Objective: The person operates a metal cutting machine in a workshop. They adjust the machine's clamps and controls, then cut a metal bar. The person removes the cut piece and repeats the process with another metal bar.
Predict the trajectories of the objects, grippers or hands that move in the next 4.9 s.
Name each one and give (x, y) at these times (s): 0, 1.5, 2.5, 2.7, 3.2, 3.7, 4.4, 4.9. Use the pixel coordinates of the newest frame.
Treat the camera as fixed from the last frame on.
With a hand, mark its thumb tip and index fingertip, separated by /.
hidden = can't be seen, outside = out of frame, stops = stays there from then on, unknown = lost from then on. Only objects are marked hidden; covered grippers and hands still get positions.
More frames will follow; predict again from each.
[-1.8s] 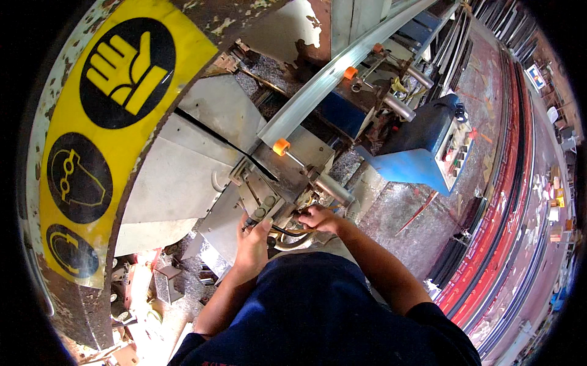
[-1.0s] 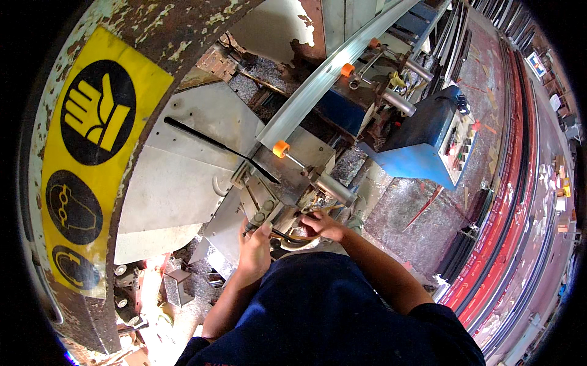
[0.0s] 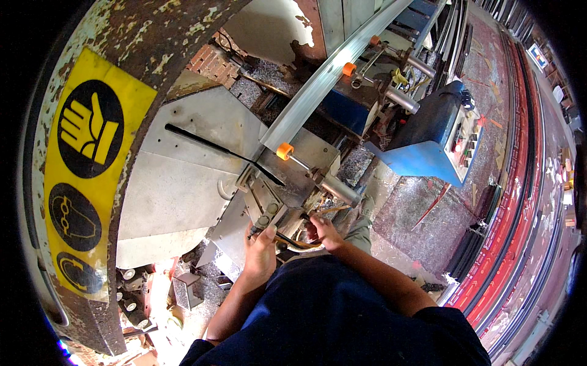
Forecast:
silver double-ended ring wrench: (368, 67) (368, 67) (368, 67) (368, 67) (362, 70) (413, 114) (303, 288) (322, 288)
left hand: (271, 232)/(270, 211) (271, 228)/(274, 210) (281, 264)/(290, 270) (317, 260)/(328, 267) (342, 283)/(350, 287) (355, 249)/(356, 250) (304, 286)/(322, 268) (328, 288)/(326, 287)
right hand: (312, 214)/(308, 226) (311, 216)/(312, 225) (395, 130)/(394, 128) (391, 82)/(390, 76) (361, 75)/(356, 71) (399, 113)/(393, 107) (391, 251)/(381, 254) (363, 242)/(356, 241)

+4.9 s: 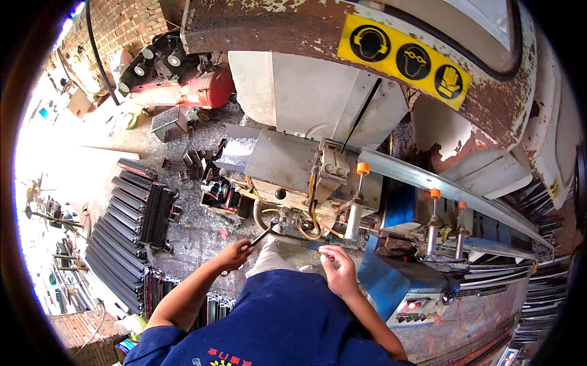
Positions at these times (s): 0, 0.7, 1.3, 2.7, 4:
silver double-ended ring wrench: (251, 245) (291, 227) (297, 222) (281, 210) (283, 220)
left hand: (253, 251)/(250, 250) (283, 230)/(282, 228) (291, 225)/(289, 224) (274, 210)/(258, 213) (276, 219)/(271, 221)
right hand: (324, 257)/(322, 251) (312, 224)/(310, 225) (312, 214)/(311, 221) (308, 205)/(300, 213) (306, 213)/(307, 218)

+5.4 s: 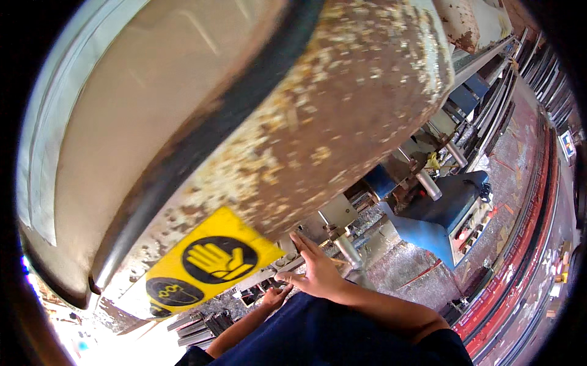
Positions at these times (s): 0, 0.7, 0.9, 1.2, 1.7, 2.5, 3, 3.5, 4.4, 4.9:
silver double-ended ring wrench: (286, 287) (303, 280) (301, 283) (299, 287) (316, 279) (322, 267) (316, 262) hidden hidden hidden
left hand: (289, 287)/(282, 300) (293, 286)/(287, 293) (294, 290)/(289, 295) (299, 295)/(295, 295) (321, 288)/(321, 285) (327, 273)/(328, 272) (319, 265)/(318, 262) (328, 299)/(318, 294) (339, 351)/(336, 350) (343, 347)/(341, 345)
right hand: (280, 276)/(295, 234) (334, 280)/(338, 269) (341, 283)/(343, 272) (365, 292)/(365, 280) (390, 299)/(390, 282) (403, 295)/(406, 279) (406, 299)/(409, 282) (424, 297)/(424, 289) (426, 335)/(422, 332) (426, 353)/(421, 350)

